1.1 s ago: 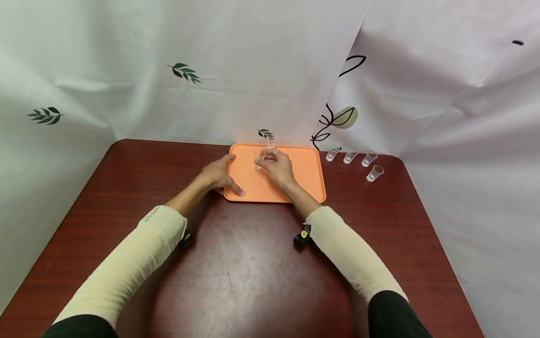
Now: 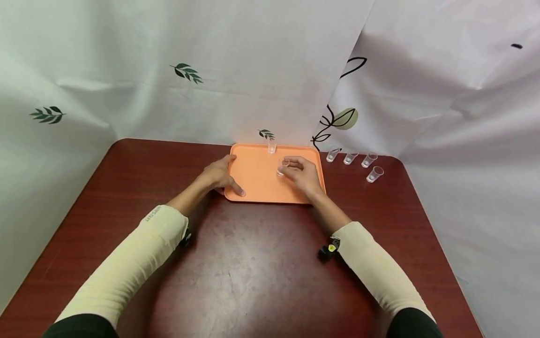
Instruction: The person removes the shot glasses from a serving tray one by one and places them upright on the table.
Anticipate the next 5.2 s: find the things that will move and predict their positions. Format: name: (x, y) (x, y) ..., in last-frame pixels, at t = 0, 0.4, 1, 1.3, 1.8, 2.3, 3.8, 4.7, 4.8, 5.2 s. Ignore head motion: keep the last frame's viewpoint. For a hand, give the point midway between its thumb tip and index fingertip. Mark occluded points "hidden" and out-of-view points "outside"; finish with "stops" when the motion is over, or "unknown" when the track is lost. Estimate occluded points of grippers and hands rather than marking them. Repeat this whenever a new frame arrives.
clear shot glass: (283, 169) (293, 173) (318, 175) (330, 174) (345, 173) (353, 172) stops
right hand: (278, 162) (289, 167) (316, 170) (328, 170) (345, 169) (352, 167) (345, 174) (312, 164) (310, 163) (294, 158)

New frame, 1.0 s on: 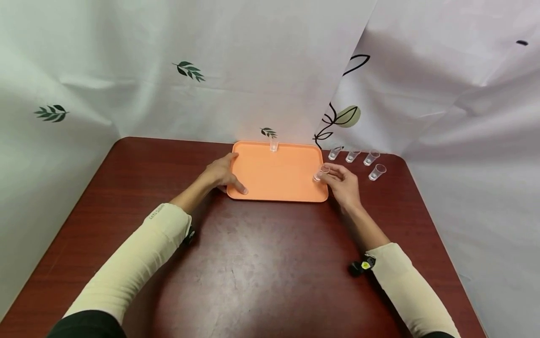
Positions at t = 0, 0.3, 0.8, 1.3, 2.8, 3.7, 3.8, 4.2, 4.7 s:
clear shot glass: (320, 174) (332, 172) (348, 172) (355, 171) stops
right hand: (318, 168) (330, 168) (347, 167) (354, 165) (347, 173) (314, 162) (312, 161) (296, 157) (283, 150)

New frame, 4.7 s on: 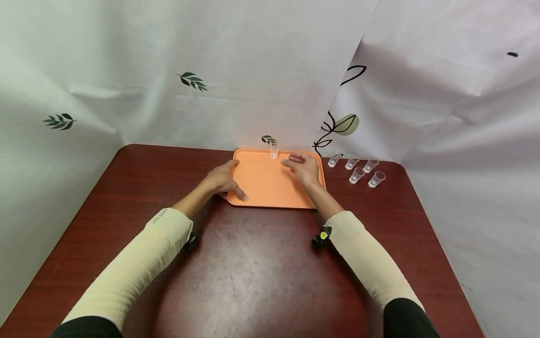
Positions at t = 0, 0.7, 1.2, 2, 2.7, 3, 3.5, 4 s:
clear shot glass: (274, 152) (274, 152) (274, 152) (281, 157) (316, 162) (329, 166) (334, 172) (335, 172)
right hand: (283, 157) (274, 148) (270, 148) (277, 150) (315, 156) (329, 159) (333, 166) (335, 170)

